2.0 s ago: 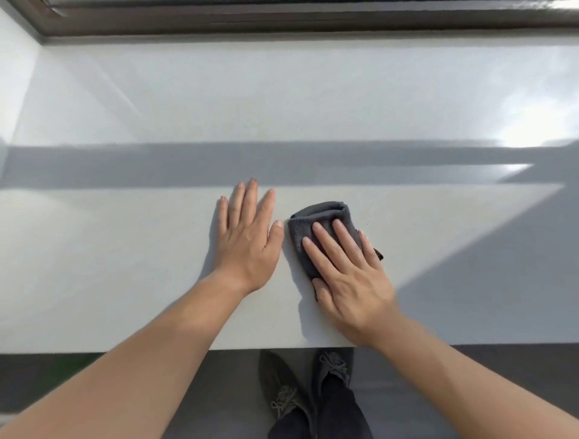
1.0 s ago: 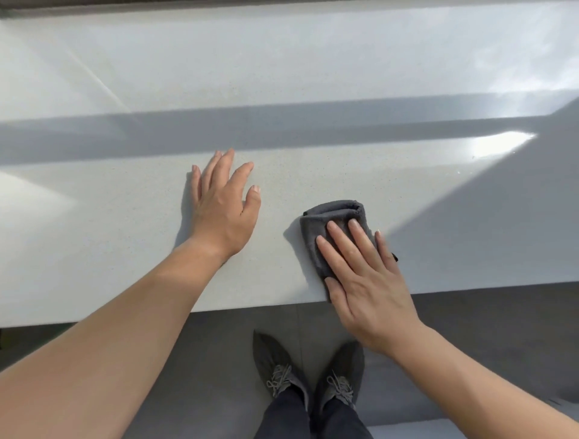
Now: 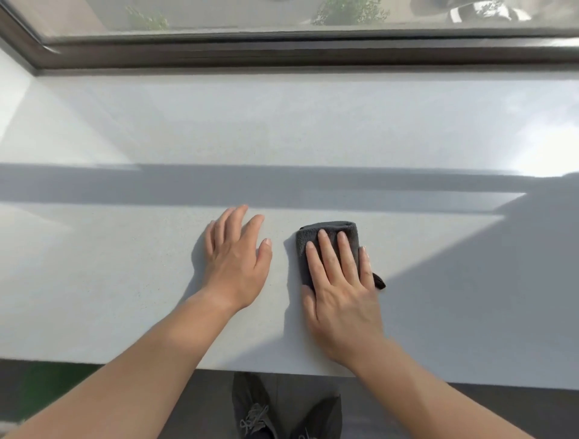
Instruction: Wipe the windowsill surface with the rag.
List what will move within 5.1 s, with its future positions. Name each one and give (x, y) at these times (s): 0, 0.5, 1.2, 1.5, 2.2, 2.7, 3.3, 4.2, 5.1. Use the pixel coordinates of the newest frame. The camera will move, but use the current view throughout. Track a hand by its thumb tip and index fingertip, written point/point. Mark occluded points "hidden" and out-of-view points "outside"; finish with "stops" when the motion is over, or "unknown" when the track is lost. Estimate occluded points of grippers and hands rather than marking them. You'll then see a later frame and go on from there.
dark gray folded rag: (328, 258) (331, 195) (332, 117) (363, 78) (362, 96) (408, 91) (410, 116) (409, 173) (392, 263)
left hand: (265, 238)/(260, 217) (271, 177)/(268, 152) (289, 136)/(284, 107) (290, 136)/(284, 105) (291, 136)/(286, 106) (332, 156)/(316, 129) (332, 159)/(317, 130) (326, 213)/(319, 179) (320, 251)/(317, 219)
right hand: (311, 291)/(313, 249) (325, 220)/(319, 190) (317, 134)/(320, 106) (342, 88)/(353, 66) (355, 113)/(351, 89) (394, 107)/(393, 82) (390, 136)/(391, 108) (387, 196)/(390, 164) (372, 294)/(374, 253)

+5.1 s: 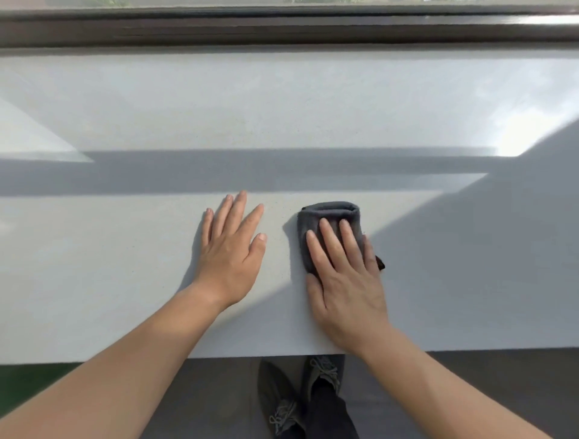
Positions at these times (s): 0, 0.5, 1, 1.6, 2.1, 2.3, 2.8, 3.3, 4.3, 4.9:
dark gray folded rag: (332, 241) (321, 293) (351, 299) (423, 204) (424, 133) (379, 154) (377, 120) (413, 70) (387, 63) (438, 73)
left hand: (258, 232)/(258, 201) (263, 237)/(256, 201) (283, 247)/(283, 206) (316, 194)/(312, 159) (325, 160)/(315, 129) (327, 159)/(314, 129) (328, 159)/(316, 131) (323, 103)/(317, 79) (325, 102)/(314, 80) (337, 113)/(324, 93)
right hand: (314, 272)/(316, 232) (304, 332)/(303, 288) (343, 344)/(334, 301) (410, 231)/(406, 194) (405, 156)/(404, 126) (373, 188)/(359, 158) (373, 146)/(359, 116) (393, 80)/(399, 55) (372, 79)/(371, 52) (421, 88)/(420, 62)

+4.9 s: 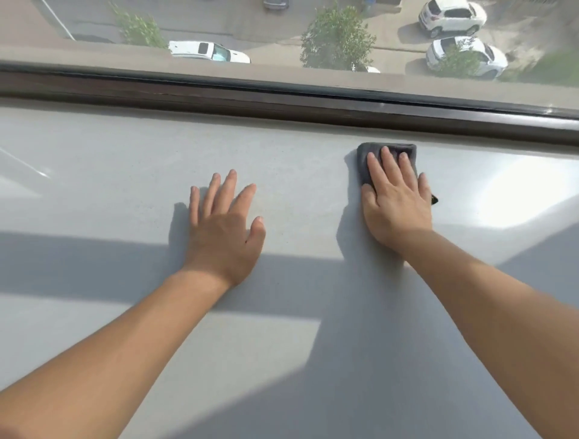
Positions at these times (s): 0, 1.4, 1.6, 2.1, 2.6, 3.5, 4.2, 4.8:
dark gray folded rag: (388, 172) (426, 297) (368, 406) outside outside (483, 296) (444, 204) (450, 154)
left hand: (255, 215)/(249, 184) (296, 344)/(288, 296) (307, 423)/(300, 364) outside/(300, 368) outside/(301, 367) (358, 279)/(343, 237) (388, 217)/(374, 179) (391, 218)/(374, 179)
right hand: (367, 186)/(371, 155) (399, 324)/(406, 277) outside/(347, 404) outside outside (470, 323)/(463, 275) (436, 234)/(422, 198) (427, 173)/(428, 140)

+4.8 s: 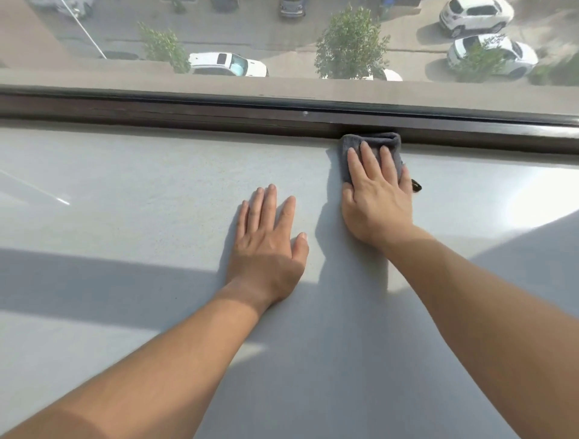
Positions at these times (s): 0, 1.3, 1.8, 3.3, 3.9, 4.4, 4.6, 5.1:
dark gray folded rag: (372, 164) (456, 185) (435, 232) outside outside outside outside (499, 425)
left hand: (299, 232)/(288, 192) (300, 233)/(290, 194) (291, 264)/(293, 243) outside/(287, 379) outside/(304, 375) outside/(379, 395) outside/(381, 393) (389, 395)/(378, 346)
right hand: (348, 184)/(353, 150) (434, 206)/(439, 173) (406, 255)/(414, 217) outside outside outside outside outside/(461, 409)

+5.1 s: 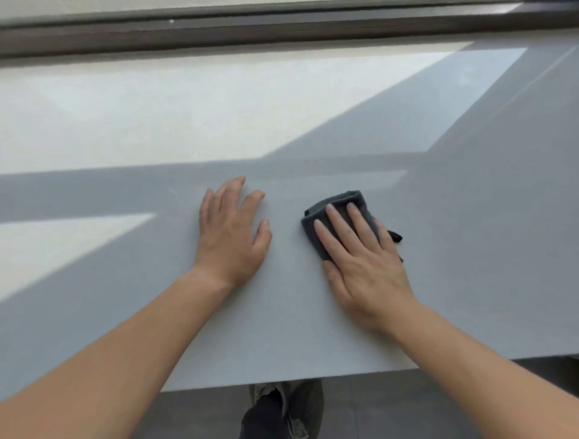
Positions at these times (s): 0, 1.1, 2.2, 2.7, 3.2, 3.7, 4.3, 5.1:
dark gray folded rag: (342, 227) (382, 86) (348, 57) (377, 70) (446, 52) (443, 73) (413, 137) (443, 169)
left hand: (262, 223)/(257, 196) (282, 138)/(278, 122) (294, 122)/(285, 96) (345, 123)/(338, 99) (351, 134)/(342, 107) (352, 134)/(342, 109) (372, 199)/(354, 167) (372, 196)/(354, 159)
right hand: (328, 264)/(320, 227) (359, 98)/(368, 69) (343, 79)/(336, 51) (374, 94)/(363, 71) (430, 71)/(430, 47) (423, 90)/(427, 63) (400, 165)/(394, 134) (422, 195)/(420, 162)

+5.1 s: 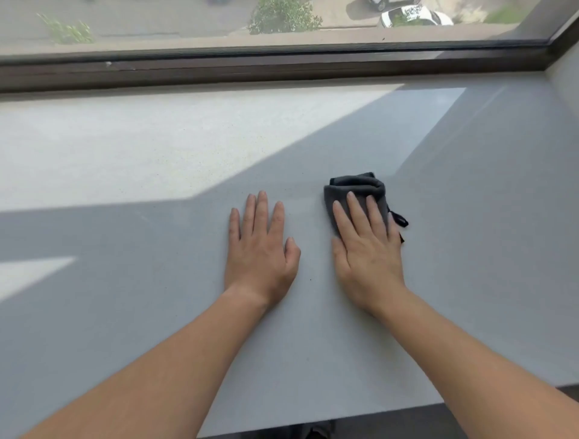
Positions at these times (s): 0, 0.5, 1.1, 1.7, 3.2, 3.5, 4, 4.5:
dark gray folded rag: (358, 209) (351, 206) (389, 206) (369, 261) (430, 310) (419, 262) (394, 219) (408, 149)
left hand: (289, 237)/(275, 199) (288, 236)/(277, 200) (287, 236)/(279, 203) (287, 240)/(280, 205) (343, 278)/(328, 235) (346, 278)/(328, 238) (345, 206)/(328, 172) (340, 177)/(325, 145)
right hand: (339, 236)/(340, 202) (342, 227)/(338, 195) (373, 224)/(376, 191) (352, 290)/(352, 250) (432, 351)/(418, 306) (409, 296)/(404, 254) (393, 255)/(379, 219) (403, 168)/(395, 141)

